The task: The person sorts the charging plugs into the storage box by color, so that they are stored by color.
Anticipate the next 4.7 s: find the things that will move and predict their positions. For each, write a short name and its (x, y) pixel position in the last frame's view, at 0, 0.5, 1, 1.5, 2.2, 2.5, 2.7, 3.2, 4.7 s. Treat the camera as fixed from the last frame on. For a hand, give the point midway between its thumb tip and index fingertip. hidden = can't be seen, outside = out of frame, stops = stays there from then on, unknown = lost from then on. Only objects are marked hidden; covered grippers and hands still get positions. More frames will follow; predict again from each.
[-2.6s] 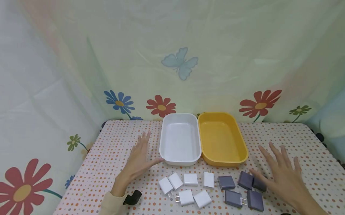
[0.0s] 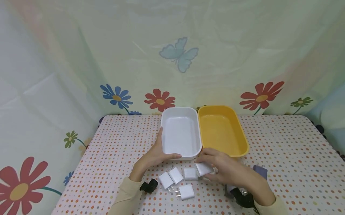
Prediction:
white charging plug: (204, 168) (187, 139) hidden hidden (187, 145) stops
white charging plug: (187, 192) (187, 192) (187, 192) (187, 192) (187, 192) (187, 192) (187, 192) (186, 191) (192, 175)
right hand: (206, 171) (192, 142) (192, 144) (193, 143) (191, 143) (192, 153) (191, 165) (189, 194) (196, 176)

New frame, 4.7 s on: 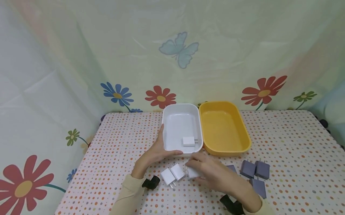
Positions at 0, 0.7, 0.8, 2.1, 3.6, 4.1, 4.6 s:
white charging plug: (194, 172) (182, 127) (181, 127) (173, 141) stops
right hand: (197, 173) (185, 129) (183, 128) (180, 141) (197, 170) stops

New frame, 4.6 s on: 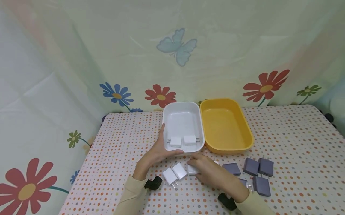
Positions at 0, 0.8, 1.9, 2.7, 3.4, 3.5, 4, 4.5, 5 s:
white charging plug: (194, 169) (196, 176) (185, 119) (187, 129) stops
right hand: (199, 170) (200, 178) (190, 120) (194, 129) (195, 126) (196, 128) (190, 160) (187, 171) (192, 173)

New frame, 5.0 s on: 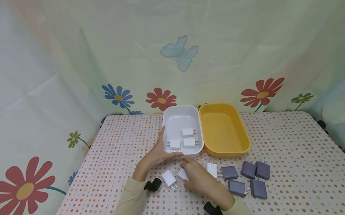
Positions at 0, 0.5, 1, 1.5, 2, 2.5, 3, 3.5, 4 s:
white charging plug: (183, 174) (186, 174) (186, 175) (196, 168) (183, 129) (174, 129) (173, 133) stops
right hand: (191, 175) (193, 175) (193, 176) (199, 169) (189, 130) (180, 129) (181, 131) stops

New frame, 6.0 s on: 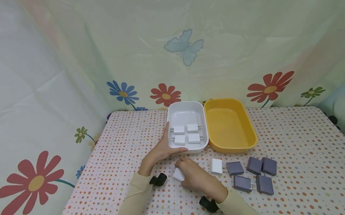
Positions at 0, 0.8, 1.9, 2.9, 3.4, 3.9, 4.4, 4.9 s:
white charging plug: (179, 175) (192, 146) (191, 119) stops
white charging plug: (217, 166) (217, 166) (217, 166) (217, 166) (217, 166) (217, 167) (211, 170) (210, 170)
right hand: (187, 177) (197, 149) (196, 117) (195, 127) (212, 156) (225, 168) (218, 172) (217, 173)

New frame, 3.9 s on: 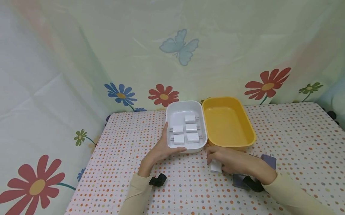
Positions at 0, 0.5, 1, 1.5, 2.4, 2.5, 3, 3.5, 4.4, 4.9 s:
white charging plug: (216, 165) (210, 169) (209, 169) (209, 170) (184, 119) (183, 118) (177, 118) stops
right hand: (224, 167) (217, 170) (216, 172) (216, 172) (189, 122) (187, 119) (182, 118) (182, 120) (196, 128) (233, 163)

